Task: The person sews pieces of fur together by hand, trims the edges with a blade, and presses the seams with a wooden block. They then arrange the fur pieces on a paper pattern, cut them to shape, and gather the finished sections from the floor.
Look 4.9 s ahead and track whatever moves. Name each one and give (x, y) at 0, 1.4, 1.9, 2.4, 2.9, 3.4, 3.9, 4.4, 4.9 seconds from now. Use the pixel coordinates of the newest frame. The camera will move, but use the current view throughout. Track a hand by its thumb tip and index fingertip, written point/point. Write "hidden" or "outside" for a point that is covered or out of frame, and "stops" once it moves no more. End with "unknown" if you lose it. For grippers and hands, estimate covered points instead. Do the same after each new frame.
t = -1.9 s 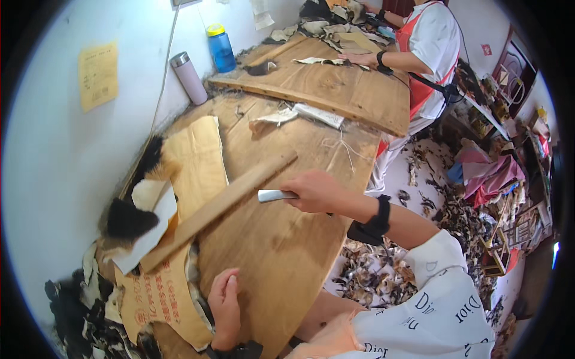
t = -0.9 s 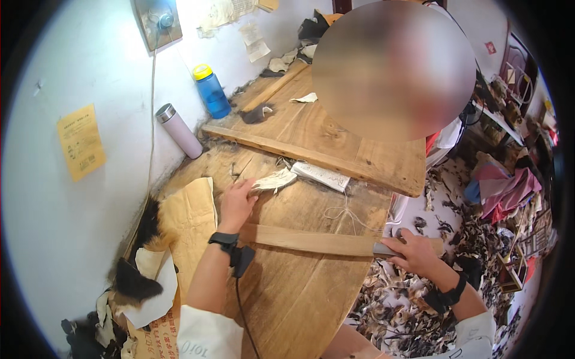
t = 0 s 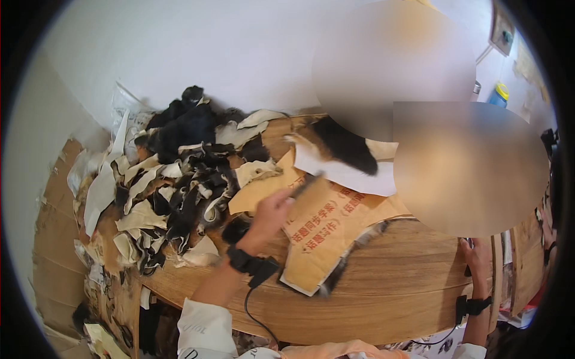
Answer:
dark fan-shaped blade: hidden hidden hidden (315, 180) (307, 179) (259, 158) stops
dark curved fur knife: hidden hidden hidden hidden hidden hidden (373, 177) (456, 175) (486, 188)
left hand: (291, 200)/(291, 189) (245, 231)/(241, 223) (190, 201)/(200, 189) (196, 187)/(198, 184) (311, 181)/(308, 174) (240, 175)/(236, 172) (287, 234)/(298, 217) (284, 241)/(298, 221) (318, 260)/(325, 231)
right hand: (466, 242)/(471, 234) (490, 234)/(494, 230) (473, 223)/(474, 220) (473, 222)/(473, 214) (417, 202)/(414, 198) (411, 198)/(405, 194) (380, 178)/(377, 166) (427, 195)/(425, 183) (448, 190)/(450, 201)

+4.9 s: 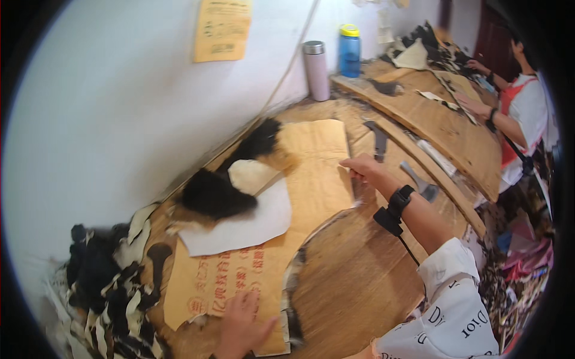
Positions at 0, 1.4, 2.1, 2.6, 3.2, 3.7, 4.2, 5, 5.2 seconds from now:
brown and white paper pattern: (274, 229) (306, 269) (298, 257) (330, 261) (321, 262) (279, 319) (64, 323) (77, 356) (77, 356)
large pieced fur panel with cream backing: (234, 184) (296, 151) (279, 244) stops
left hand: (269, 321)/(254, 295) (269, 298)/(270, 284) (349, 322)/(353, 282) (249, 275)/(243, 259) (287, 257)/(284, 256) (235, 355)/(229, 346) outside (82, 320)/(81, 313) (97, 291)/(97, 291)
right hand: (342, 165)/(351, 172) (307, 130)/(314, 131) (380, 224)/(367, 206) (426, 228)/(420, 226) (356, 209)/(342, 186) (251, 293)/(233, 283) (320, 226)/(315, 223) (295, 275)/(295, 271) (306, 286)/(307, 282)

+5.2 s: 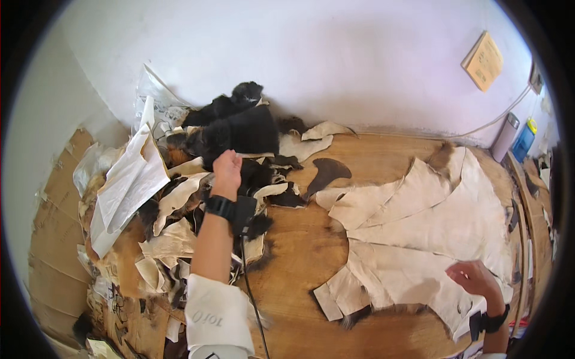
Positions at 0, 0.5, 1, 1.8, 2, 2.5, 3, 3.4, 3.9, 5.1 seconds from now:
large pieced fur panel with cream backing: (418, 235) (418, 235) (418, 235) (418, 235) (418, 235) (418, 235) (418, 235) (418, 235) (418, 235) (435, 267)
long black fur pelt: (241, 133) (247, 132) (248, 125) (330, 88) (409, 143) (420, 251) (434, 191) (423, 191) (420, 191) (413, 178)
left hand: (231, 149)/(230, 150) (232, 144)/(234, 146) (225, 119)/(220, 123) outside outside (369, 126)/(371, 124) (359, 144)/(351, 140) (369, 216)/(367, 219) (353, 208)/(361, 202) (325, 313)/(341, 287)
right hand: (452, 275)/(451, 273) (472, 276)/(469, 275) (466, 282)/(464, 281) (468, 247)/(458, 244) (465, 238)/(447, 236) (505, 278)/(500, 267) (523, 173)/(516, 169) (501, 184)/(506, 182) (489, 213)/(489, 209) (500, 301)/(511, 286)

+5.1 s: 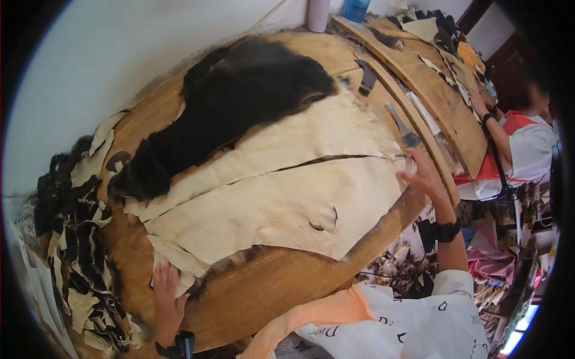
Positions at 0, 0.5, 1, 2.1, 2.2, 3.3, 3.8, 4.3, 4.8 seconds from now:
large pieced fur panel with cream backing: (274, 184) (275, 178) (217, 113) (224, 103) (224, 103) (187, 133) (199, 124) (160, 160) (40, 242)
left hand: (186, 297)/(175, 269) (161, 298)/(167, 276) (102, 194)/(105, 187) (181, 174)/(183, 156) (181, 174)/(182, 156) (155, 271)/(150, 257) (148, 283)/(145, 270) (139, 273)/(143, 260) (154, 286)/(106, 274)
right hand: (401, 175)/(406, 153) (432, 134)/(420, 130) (338, 0)/(328, 2) (240, 137)/(232, 117) (240, 136)/(232, 116) (173, 202)/(149, 182) (161, 187)/(148, 171) (94, 195)/(101, 195) unknown

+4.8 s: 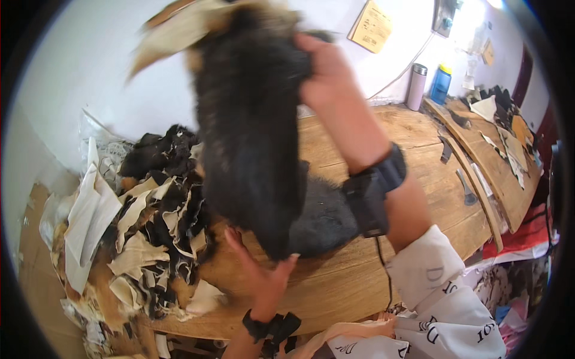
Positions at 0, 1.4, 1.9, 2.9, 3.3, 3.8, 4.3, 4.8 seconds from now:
large pieced fur panel with cream backing: (256, 144) (422, 210) (422, 206) outside outside outside (252, 328) (249, 269)
left hand: (291, 247)/(241, 224) (353, 226)/(337, 226) (378, 225)/(364, 219) outside outside outside outside (253, 308)/(247, 304)
right hand: (308, 26)/(285, 26) (491, 203)/(484, 197) (479, 195)/(474, 190) (353, 351)/(343, 347) outside outside (274, 285)/(266, 279) (266, 268)/(260, 246)

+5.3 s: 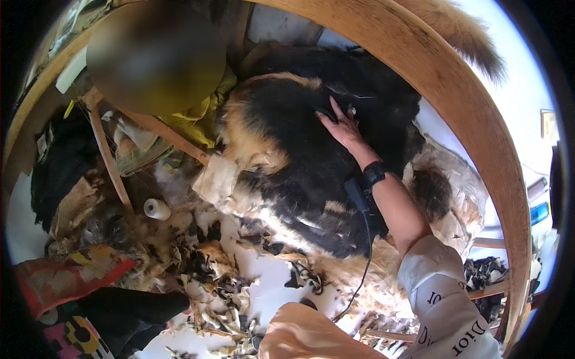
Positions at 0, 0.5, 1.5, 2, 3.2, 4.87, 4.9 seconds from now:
left hand: (213, 349)/(212, 346) outside (544, 233)/(519, 226) (551, 186)/(531, 192) (502, 308)/(494, 303) outside outside
right hand: (316, 114)/(331, 93) (341, 212)/(351, 190) (513, 277)/(513, 275) (507, 247)/(507, 245) outside outside outside

